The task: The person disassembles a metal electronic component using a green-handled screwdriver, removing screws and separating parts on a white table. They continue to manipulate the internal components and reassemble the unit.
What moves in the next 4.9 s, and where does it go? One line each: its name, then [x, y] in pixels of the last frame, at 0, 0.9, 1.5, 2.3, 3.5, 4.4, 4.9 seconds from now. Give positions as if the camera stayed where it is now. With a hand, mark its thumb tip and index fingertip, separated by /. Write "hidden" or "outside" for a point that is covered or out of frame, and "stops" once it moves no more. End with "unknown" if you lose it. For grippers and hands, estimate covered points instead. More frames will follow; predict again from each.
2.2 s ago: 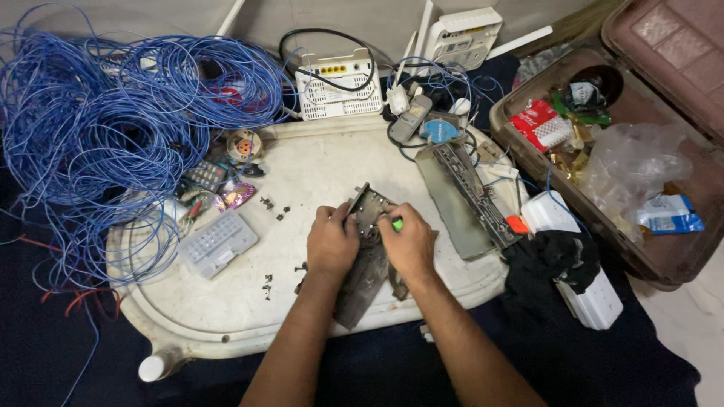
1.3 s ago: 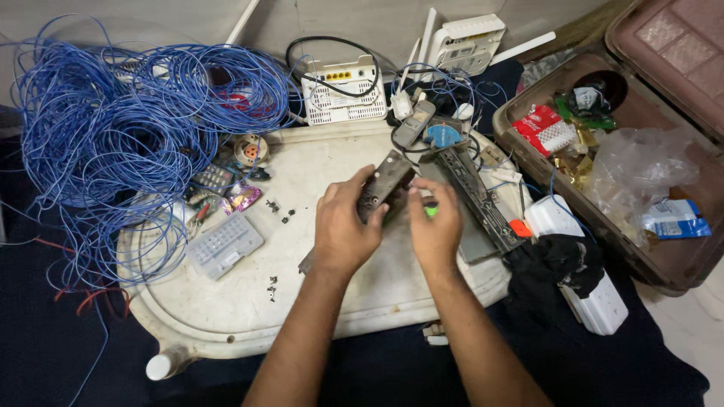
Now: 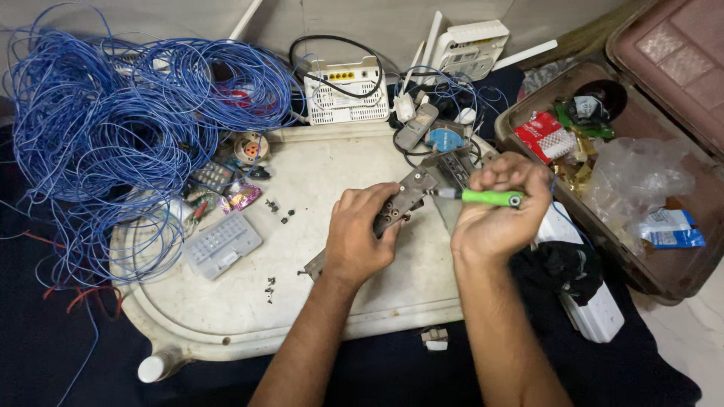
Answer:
large circuit board with metal panel: [382, 215] [373, 208] [371, 205] [372, 205] [363, 246] [364, 238] [368, 238]
green-handled screwdriver: [480, 197] [445, 198] [434, 210] [457, 202] [401, 221] [383, 245] [380, 249]
left hand: [397, 227]/[395, 186] [386, 217]/[379, 176] [383, 212]/[372, 173] [381, 208]/[370, 170] [333, 234]/[331, 212] [328, 275]/[326, 256] [327, 271]/[327, 248]
right hand: [541, 171]/[515, 182] [435, 182]/[450, 193] [405, 193]/[417, 188] [427, 184]/[431, 167] [390, 231]/[402, 226] [368, 256]/[373, 258] [369, 259]/[376, 264]

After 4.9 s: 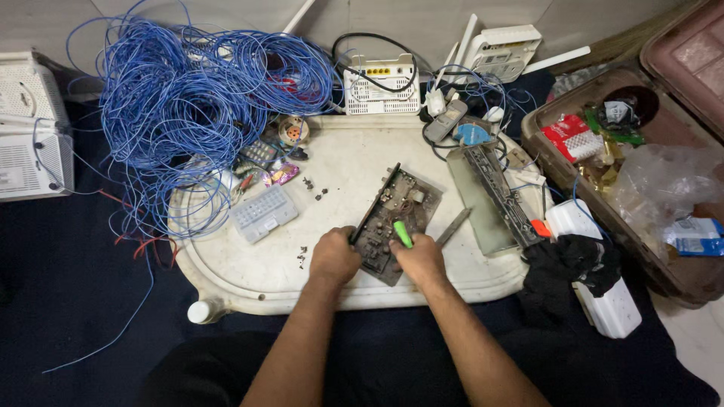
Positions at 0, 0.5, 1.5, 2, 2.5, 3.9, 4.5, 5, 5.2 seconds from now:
green-handled screwdriver: [403, 235] [404, 237] [409, 231] [391, 250] [385, 252] [412, 215] [413, 218] [334, 204] [339, 204]
left hand: [353, 249]/[354, 230] [373, 274]/[356, 214] [374, 272]/[356, 213] [376, 259]/[354, 212] [373, 264]/[355, 213] [399, 243]/[391, 236] [391, 238]/[386, 232] [331, 224]/[324, 228] [339, 226]/[329, 231]
right hand: [392, 244]/[398, 249] [379, 249]/[385, 246] [385, 241]/[402, 249] [383, 262]/[390, 260] [381, 269]/[387, 258] [408, 221]/[407, 211] [424, 212]/[426, 201] [402, 234]/[402, 226] [403, 235]/[403, 226]

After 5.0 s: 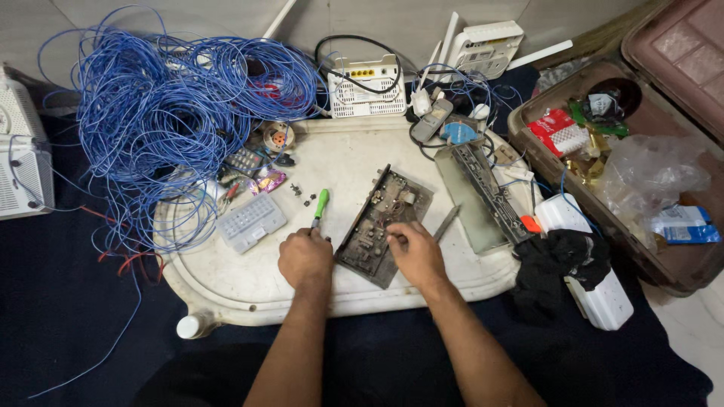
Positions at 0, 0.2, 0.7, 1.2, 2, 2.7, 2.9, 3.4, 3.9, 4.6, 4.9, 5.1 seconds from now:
large circuit board with metal panel: [384, 226] [384, 226] [386, 226] [387, 224] [391, 222] [391, 218] [390, 219] [398, 206] [398, 206] [385, 221] stops
narrow brown circuit board strip: [446, 224] [446, 224] [446, 224] [446, 224] [441, 233] [448, 225] [450, 208] [388, 210] [387, 208] [417, 201] stops
left hand: [318, 232]/[312, 236] [327, 233]/[316, 238] [344, 237]/[344, 231] [356, 248]/[355, 217] [375, 259]/[376, 228] [376, 255]/[376, 227] [376, 257]/[376, 226] [386, 227]/[380, 208] [384, 231]/[384, 221] [368, 236]/[369, 213] [361, 238]/[360, 213] [361, 239]/[363, 217]
right hand: [390, 238]/[390, 230] [391, 239]/[391, 230] [392, 239]/[392, 227] [405, 240]/[411, 218] [443, 213]/[453, 203] [443, 224]/[457, 222] [445, 210]/[450, 209] [401, 230]/[397, 212] [402, 223]/[399, 209] [425, 210]/[423, 205] stops

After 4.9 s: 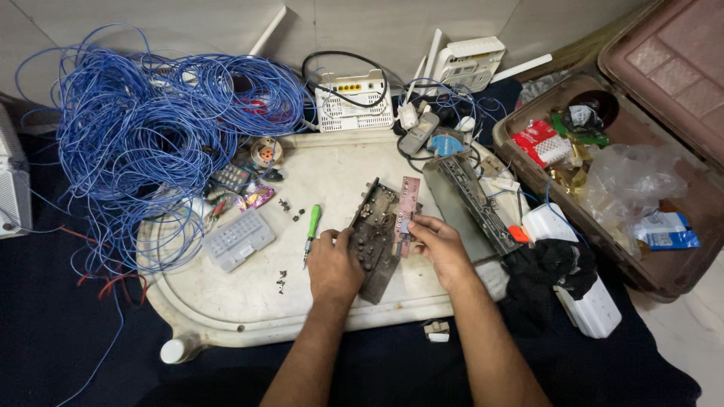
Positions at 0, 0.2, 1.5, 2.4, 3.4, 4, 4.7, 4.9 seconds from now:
narrow brown circuit board strip: [406, 216] [406, 216] [406, 213] [400, 213] [432, 227] [437, 234] stops
left hand: [350, 254]/[349, 228] [350, 255]/[351, 233] [393, 257]/[389, 244] [384, 253]/[386, 246] [367, 263]/[346, 236] [356, 279]/[329, 237] [373, 280]/[343, 231] [373, 280]/[342, 231]
right hand: [413, 226]/[410, 220] [412, 227]/[411, 221] [408, 225]/[410, 214] [399, 227]/[398, 217] [431, 235]/[439, 231] [375, 261]/[376, 272] [385, 251]/[385, 244] [379, 252]/[383, 243]

